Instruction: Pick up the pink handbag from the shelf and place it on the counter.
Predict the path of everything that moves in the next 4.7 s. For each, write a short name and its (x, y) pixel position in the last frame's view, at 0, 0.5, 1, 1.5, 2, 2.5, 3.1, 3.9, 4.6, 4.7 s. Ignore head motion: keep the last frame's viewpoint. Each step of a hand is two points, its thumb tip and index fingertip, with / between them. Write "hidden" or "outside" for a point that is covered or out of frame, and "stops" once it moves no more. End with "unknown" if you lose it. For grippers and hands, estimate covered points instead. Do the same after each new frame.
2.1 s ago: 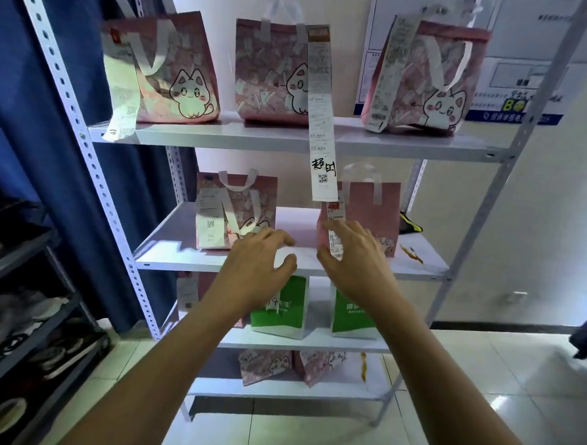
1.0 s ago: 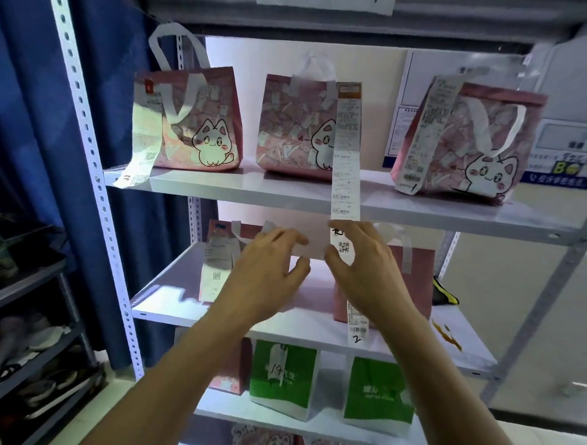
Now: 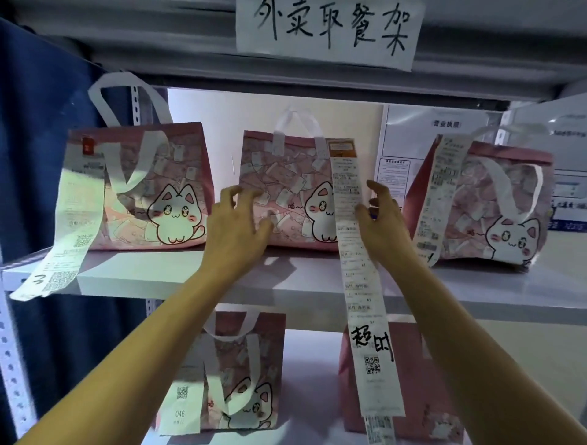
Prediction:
pink cat handbag with long receipt: (295, 191) (296, 190) (307, 197) (369, 220) outside hidden hidden hidden hidden hidden
left hand: (268, 215)/(259, 191) (266, 223)/(253, 187) (265, 234)/(254, 196) (312, 265)/(300, 224) (560, 439)/(510, 329) outside unknown
right hand: (356, 204)/(368, 179) (357, 197)/(356, 187) (400, 214)/(391, 197) (510, 257)/(490, 229) outside unknown

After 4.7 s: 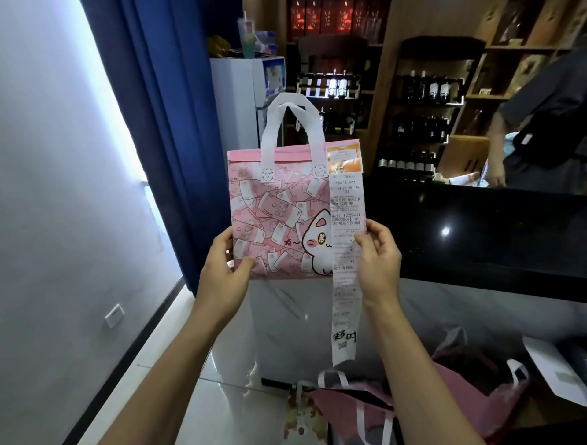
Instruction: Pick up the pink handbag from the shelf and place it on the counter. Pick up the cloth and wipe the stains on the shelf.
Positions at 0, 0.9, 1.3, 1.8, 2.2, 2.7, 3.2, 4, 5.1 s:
pink cat handbag with long receipt: (294, 211) (294, 168) (298, 164) (297, 162) (300, 160) (300, 159) (304, 158) (304, 158) hidden
left hand: (254, 253)/(241, 226) (264, 190)/(258, 174) (267, 188)/(261, 172) (267, 185)/(260, 171) (267, 184)/(264, 171) (268, 183)/(268, 170) (276, 195)/(277, 184) (230, 257)/(226, 248) unknown
right hand: (358, 233)/(359, 221) (320, 195)/(330, 182) (325, 190)/(333, 178) (326, 187)/(335, 175) (328, 185)/(338, 174) (332, 185)/(344, 173) (320, 196)/(322, 184) (246, 249)/(239, 238) unknown

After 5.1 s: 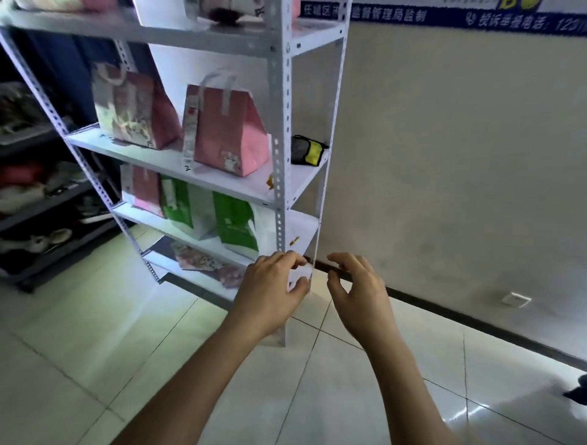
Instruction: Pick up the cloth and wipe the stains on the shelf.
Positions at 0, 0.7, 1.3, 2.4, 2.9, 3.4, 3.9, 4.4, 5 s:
yellow and gray cloth: (307, 150) (307, 150) (307, 150) (302, 154) (297, 162) (297, 164) (301, 167) (328, 143) (357, 98)
left hand: (298, 277)/(298, 263) (168, 265)/(172, 253) (235, 203)/(240, 193) (326, 183)/(325, 177) (326, 182)/(322, 176) (320, 180)/(315, 173) (316, 174)/(316, 170) (301, 127)/(306, 126) (254, 15)/(263, 10)
right hand: (323, 274)/(319, 258) (200, 260)/(199, 246) (262, 208)/(263, 201) (313, 147)/(310, 139) (304, 161)/(303, 159) (293, 163)/(300, 150) (309, 162)/(305, 152) (336, 140)/(334, 123) (352, 98)/(350, 70)

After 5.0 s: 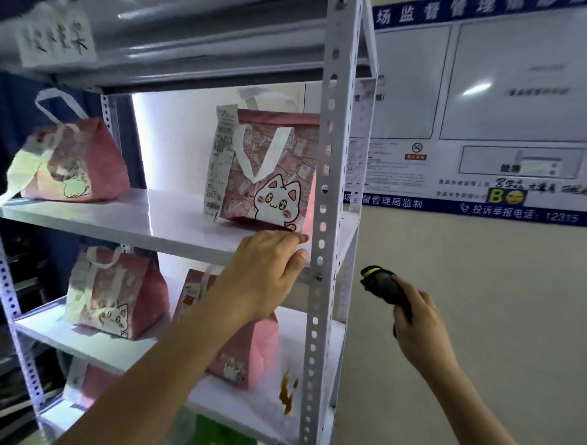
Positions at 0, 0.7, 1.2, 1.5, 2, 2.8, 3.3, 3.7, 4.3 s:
yellow and gray cloth: (385, 287) (395, 236) (395, 228) (391, 227) (352, 219) (319, 224) (311, 234) (316, 215) (316, 215)
left hand: (301, 252)/(306, 240) (405, 264)/(398, 243) (341, 224)/(336, 209) (324, 230)/(314, 213) (351, 249)/(337, 236) (352, 264)/(330, 251) (345, 262)/(329, 249) (347, 261)/(331, 246) (354, 254)/(333, 246)
right hand: (401, 310)/(392, 279) (416, 253)/(409, 227) (422, 240)/(418, 216) (420, 240)/(414, 216) (389, 227)/(375, 206) (348, 223)/(329, 214) (350, 229)/(327, 221) (342, 213)/(325, 210) (345, 214)/(331, 213)

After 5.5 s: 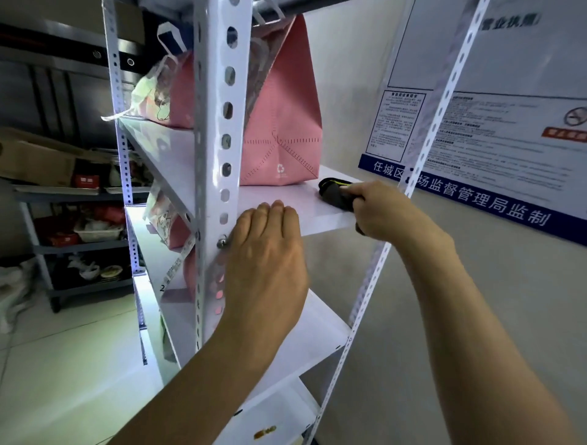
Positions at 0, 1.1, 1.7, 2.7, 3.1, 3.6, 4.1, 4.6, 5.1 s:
yellow and gray cloth: (338, 194) (351, 202) (373, 220) (264, 344) (219, 359) (223, 360) (282, 338) (247, 348) (235, 355)
left hand: (282, 241)/(282, 206) (286, 252)/(282, 211) (310, 326)/(300, 290) (271, 430)/(254, 397) (266, 437)/(253, 396) (270, 430)/(257, 390) (266, 435)/(258, 391) stops
right hand: (364, 199)/(338, 195) (374, 217)/(352, 193) (383, 258)/(373, 217) (271, 356)/(253, 338) (232, 370)/(205, 369) (240, 369)/(213, 370) (291, 349)/(271, 336) (258, 360)/(236, 346) (247, 365)/(223, 354)

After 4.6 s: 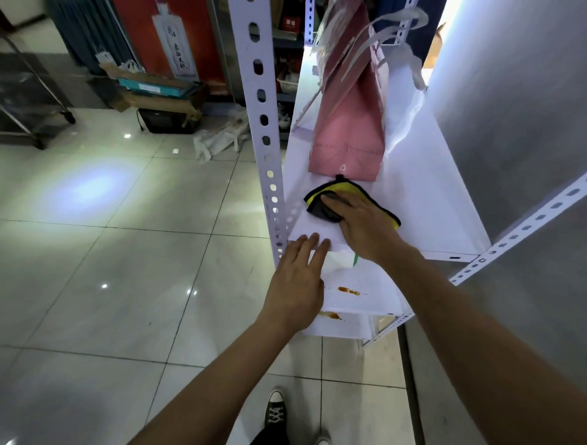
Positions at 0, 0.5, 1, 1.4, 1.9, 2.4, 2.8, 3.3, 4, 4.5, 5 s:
yellow and gray cloth: (338, 200) (323, 199) (340, 204) (423, 213) (364, 216) (381, 237) (383, 252) (380, 319) (324, 295) (306, 286) (361, 292)
left hand: (312, 275)/(324, 237) (313, 274)/(324, 236) (313, 274)/(324, 238) (315, 272)/(324, 236) (313, 277)/(324, 240) (315, 286)/(322, 246) (322, 331)/(328, 297) (321, 354)/(324, 326) (310, 335)/(306, 306) (304, 337)/(305, 307) (301, 336)/(304, 306)
right hand: (343, 217)/(328, 194) (330, 214)/(313, 194) (338, 224)/(329, 196) (413, 227)/(413, 200) (362, 233)/(353, 207) (381, 261)/(372, 228) (388, 282)/(379, 249) (396, 340)/(390, 313) (334, 306)/(325, 289) (312, 295)/(303, 280) (364, 305)/(358, 286)

